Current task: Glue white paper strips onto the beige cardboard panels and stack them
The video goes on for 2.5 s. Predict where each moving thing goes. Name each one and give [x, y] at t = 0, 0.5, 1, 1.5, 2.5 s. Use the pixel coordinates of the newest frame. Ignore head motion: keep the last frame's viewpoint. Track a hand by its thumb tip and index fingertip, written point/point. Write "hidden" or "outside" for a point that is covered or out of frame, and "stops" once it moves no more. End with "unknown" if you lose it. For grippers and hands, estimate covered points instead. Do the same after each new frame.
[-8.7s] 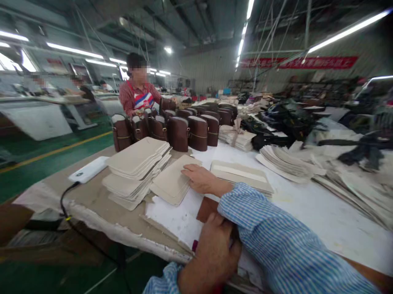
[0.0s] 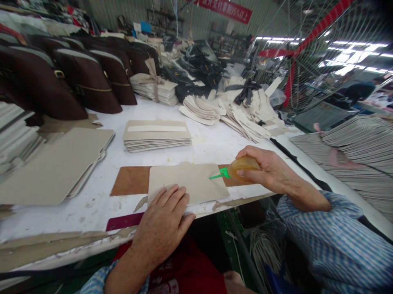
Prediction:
glue bottle with green nozzle: [243, 169] [246, 171] [247, 168] [225, 169] [193, 170]
left hand: [191, 213]/[189, 197] [190, 212]/[189, 197] [190, 212]/[189, 198] [153, 202]/[159, 197] [158, 202]/[156, 188]
right hand: [238, 171]/[239, 165] [239, 174]/[242, 170] [240, 169]/[242, 164] [220, 169]/[224, 160] [189, 173]/[192, 165]

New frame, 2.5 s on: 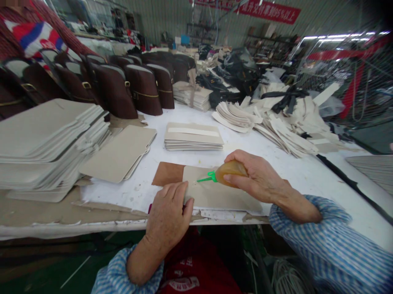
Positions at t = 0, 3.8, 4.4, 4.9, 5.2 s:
glue bottle with green nozzle: [231, 174] [346, 182] stops
white paper strip: hidden [239, 100] [220, 201] [219, 188] [216, 186]
right hand: [224, 176]/[227, 169] [249, 111]/[245, 116] [258, 204]/[251, 204] [253, 188]/[255, 187] [250, 187]/[251, 186]

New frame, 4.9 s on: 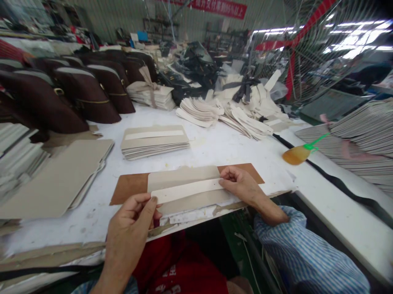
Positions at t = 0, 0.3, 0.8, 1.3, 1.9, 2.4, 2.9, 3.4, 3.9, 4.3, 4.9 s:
left hand: [158, 198]/[154, 201] [153, 195]/[150, 199] [152, 193]/[150, 197] [151, 193]/[149, 198] [158, 211]/[162, 213] [151, 195]/[152, 202] [152, 194]/[151, 201] [152, 194]/[152, 201] [156, 196]/[162, 196] [182, 216]/[173, 190] [169, 210]/[163, 196]
right hand: [220, 181]/[223, 179] [218, 180]/[220, 180] [218, 180]/[219, 179] [219, 181]/[219, 180] [218, 182]/[220, 185] [218, 182]/[220, 186] [219, 182]/[220, 186] [219, 183]/[220, 186] [219, 182]/[218, 186] [221, 193]/[205, 183] [231, 186]/[222, 183]

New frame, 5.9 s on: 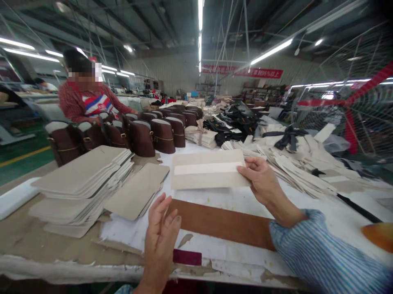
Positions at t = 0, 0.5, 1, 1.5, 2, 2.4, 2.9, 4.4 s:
beige cardboard panel: [139, 189] [139, 189] [139, 189] [141, 190] [161, 197] [243, 264] [233, 236] [236, 228]
glue bottle with green nozzle: [379, 237] [379, 237] [379, 237] [379, 237] [379, 237] [379, 237] [379, 237] [388, 228]
left hand: [174, 217]/[171, 202] [188, 227]/[193, 221] [199, 239]/[205, 239] [203, 238]/[208, 237] [193, 226]/[200, 228] [186, 219]/[198, 219] [207, 224]/[197, 208] [230, 258]/[233, 243]
right hand: [237, 167]/[246, 162] [222, 170]/[228, 166] [186, 181]/[182, 178] [157, 192]/[157, 194] [166, 194]/[159, 191] [244, 239]/[226, 229] [264, 229]/[260, 223] [390, 232]/outside

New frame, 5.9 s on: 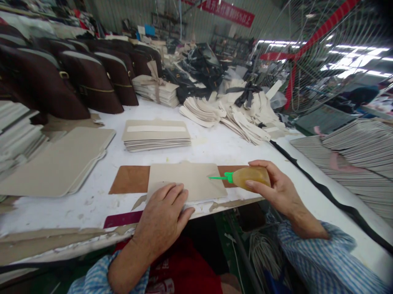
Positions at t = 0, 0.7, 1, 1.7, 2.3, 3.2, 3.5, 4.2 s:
glue bottle with green nozzle: [250, 178] [247, 173] [240, 170] [243, 170] [240, 168] [178, 171] [167, 173] [170, 173]
left hand: [190, 207]/[188, 193] [190, 208]/[188, 193] [190, 208]/[188, 193] [190, 208]/[188, 193] [190, 208]/[189, 193] [153, 198]/[158, 191] [153, 199]/[157, 189] [153, 198]/[155, 186]
right hand: [244, 181]/[249, 167] [244, 173]/[244, 163] [237, 171]/[236, 162] [239, 170]/[237, 161] [235, 169]/[237, 159] [195, 168]/[199, 159] [192, 171]/[195, 161] [192, 171]/[194, 162]

